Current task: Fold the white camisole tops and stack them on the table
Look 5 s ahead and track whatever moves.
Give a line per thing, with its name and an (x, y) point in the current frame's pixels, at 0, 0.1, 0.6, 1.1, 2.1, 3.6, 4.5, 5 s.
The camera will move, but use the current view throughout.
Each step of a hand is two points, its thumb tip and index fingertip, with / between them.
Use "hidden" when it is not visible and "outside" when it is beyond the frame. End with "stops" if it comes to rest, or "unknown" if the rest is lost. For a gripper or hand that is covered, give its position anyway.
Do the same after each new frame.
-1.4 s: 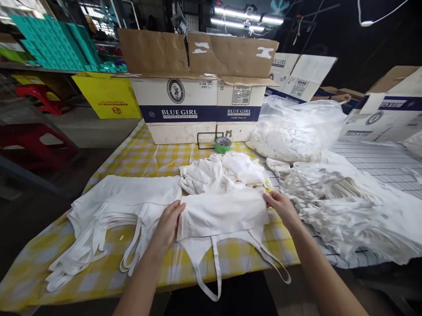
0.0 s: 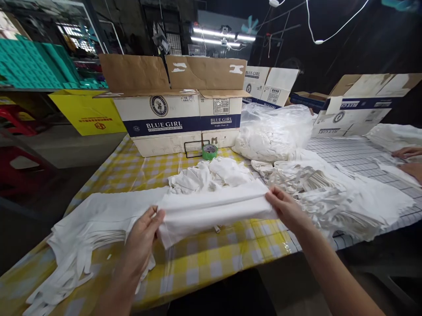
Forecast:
white camisole top: (216, 211) (217, 231) (219, 246) (222, 241) (219, 242) (267, 220) (257, 235) (258, 237)
left hand: (171, 214)/(170, 205) (177, 231)/(178, 223) (187, 246)/(180, 230) (181, 245)/(186, 232) (223, 270)/(221, 249) (262, 222)/(267, 205) (241, 237)/(239, 223) (252, 249)/(245, 227)
right hand: (267, 194)/(270, 199) (263, 210)/(268, 216) (259, 226)/(260, 223) (258, 220)/(259, 217) (248, 224)/(254, 214) (275, 235)/(271, 235) (269, 215)/(268, 207) (261, 223)/(258, 226)

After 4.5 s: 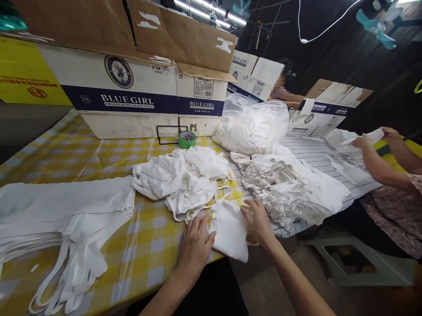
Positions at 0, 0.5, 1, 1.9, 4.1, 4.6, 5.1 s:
white camisole top: (229, 228) (229, 231) (227, 234) (213, 233) (240, 160) (234, 160) (231, 155)
left hand: (213, 231)/(211, 218) (222, 243)/(217, 222) (227, 250)/(222, 216) (218, 235)/(219, 226) unknown
right hand: (242, 208)/(242, 200) (233, 217)/(230, 220) (229, 214)/(226, 215) unknown

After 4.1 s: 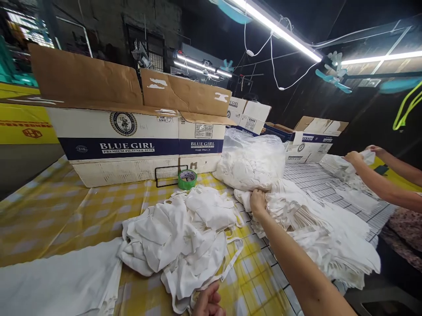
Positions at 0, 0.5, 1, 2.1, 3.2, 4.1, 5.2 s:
white camisole top: (248, 199) (242, 199) (239, 197) (251, 206) stops
white camisole top: (196, 263) (196, 263) (196, 263) (191, 312) outside (240, 314) outside
right hand: (250, 193)/(253, 191) (249, 199)/(248, 198) (235, 200)/(233, 195) (231, 297)/(230, 273) outside (306, 255)/(305, 265) (272, 273)/(269, 271)

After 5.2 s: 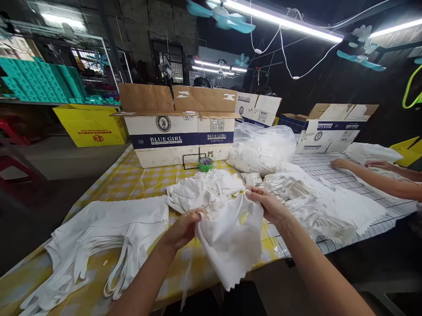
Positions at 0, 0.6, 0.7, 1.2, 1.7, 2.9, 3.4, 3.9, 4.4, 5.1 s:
white camisole top: (231, 237) (220, 241) (221, 241) (217, 225) (211, 235) (224, 236) (254, 220) (268, 237) (247, 272) (219, 253)
left hand: (201, 215)/(206, 218) (210, 218)/(212, 207) (215, 219)/(216, 215) (163, 185)/(163, 190) (188, 221)/(189, 219) (259, 198)/(254, 201) (284, 154)/(282, 158) (202, 156)/(193, 162) (156, 228)/(144, 241) (198, 224)/(205, 225)
right hand: (247, 194)/(248, 198) (239, 204)/(239, 209) (239, 204)/(240, 210) (263, 211)/(261, 213) (248, 224)/(246, 222) (248, 237)/(255, 224) (260, 220)/(273, 202) (342, 248)/(335, 247) (285, 217)/(289, 225) (245, 223)/(244, 225)

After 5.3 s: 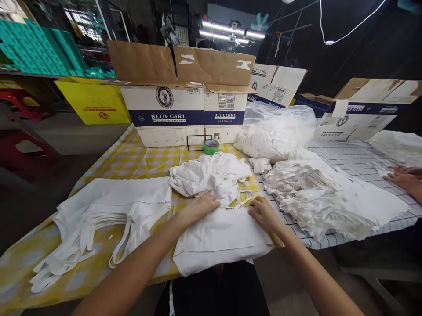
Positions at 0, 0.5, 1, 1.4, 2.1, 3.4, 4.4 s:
left hand: (212, 204)/(216, 208) (199, 207)/(190, 207) (188, 219)/(183, 231) (185, 218)/(182, 209) (171, 251)/(174, 234) (178, 247)/(185, 236) (246, 235)/(253, 218)
right hand: (252, 210)/(251, 208) (256, 212)/(262, 212) (257, 213)/(256, 210) (255, 207)/(254, 211) (253, 212)/(258, 215) (256, 203)/(257, 199) (258, 260)/(259, 253)

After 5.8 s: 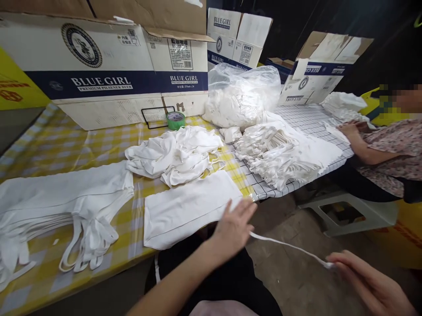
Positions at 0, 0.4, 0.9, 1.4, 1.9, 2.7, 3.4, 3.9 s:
left hand: (252, 225)/(257, 204) (251, 232)/(252, 240) (229, 217)/(230, 219) (216, 203)/(218, 205) (219, 200)/(219, 202) (217, 200)/(218, 203) (216, 201)/(217, 205) (203, 214)/(207, 198)

